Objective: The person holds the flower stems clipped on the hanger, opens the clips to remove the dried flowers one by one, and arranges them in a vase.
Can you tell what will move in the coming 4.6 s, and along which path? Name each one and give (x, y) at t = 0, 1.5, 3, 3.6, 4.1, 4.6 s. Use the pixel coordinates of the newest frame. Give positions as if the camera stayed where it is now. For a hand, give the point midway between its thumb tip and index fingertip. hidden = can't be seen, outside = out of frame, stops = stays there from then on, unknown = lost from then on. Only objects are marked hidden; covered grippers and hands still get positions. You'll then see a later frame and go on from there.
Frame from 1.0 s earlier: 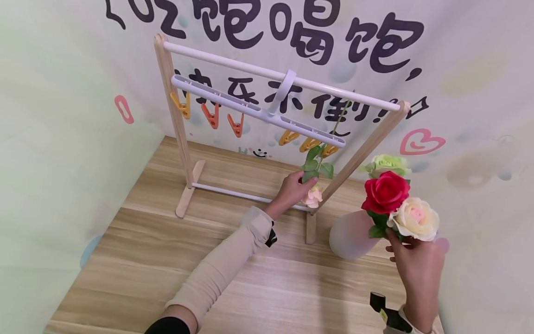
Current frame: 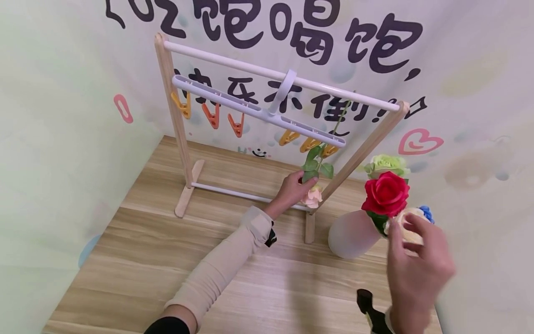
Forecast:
peach rose with leafy stem: (315, 183) (314, 180) (309, 179) (304, 183) (293, 190) (284, 199)
left hand: (313, 181) (312, 181) (309, 179) (304, 184) (293, 193) (283, 203)
right hand: (397, 216) (330, 148) stops

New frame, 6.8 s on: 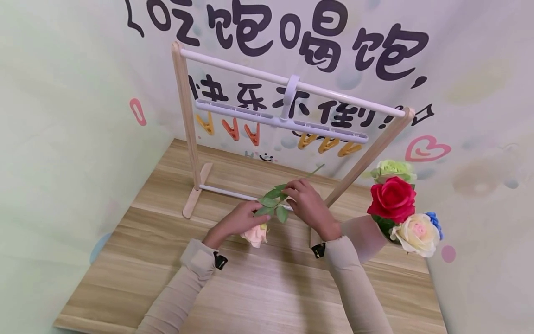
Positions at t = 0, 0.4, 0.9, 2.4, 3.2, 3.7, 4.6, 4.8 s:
peach rose with leafy stem: (266, 214) (266, 217) (265, 217) (307, 181) (395, 190) (464, 192) (519, 190) (510, 184)
left hand: (267, 218) (266, 220) (264, 216) (269, 201) (280, 205) (288, 206) (329, 207) (339, 208)
right hand: (283, 197) (279, 204) (281, 207) (320, 200) (388, 216) (431, 210) (464, 206) (456, 204)

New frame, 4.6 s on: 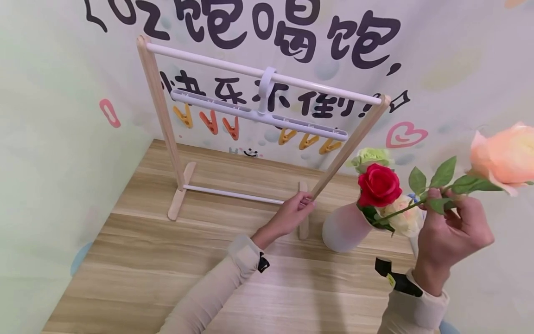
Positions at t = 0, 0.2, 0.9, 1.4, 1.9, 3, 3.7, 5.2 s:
peach rose with leafy stem: (488, 172) (480, 166) (429, 162) (424, 166) (410, 165) (404, 183) (402, 193) (395, 208)
left hand: (314, 200) (323, 200) (348, 200) (356, 203) (360, 205) stops
right hand: (439, 190) (432, 188) (402, 187) (397, 192) (393, 196) (380, 208) (374, 216) (381, 216)

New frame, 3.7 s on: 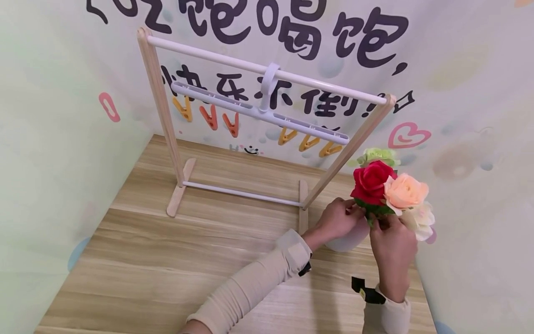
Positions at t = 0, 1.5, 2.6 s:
peach rose with leafy stem: (405, 195) (397, 210) (385, 209)

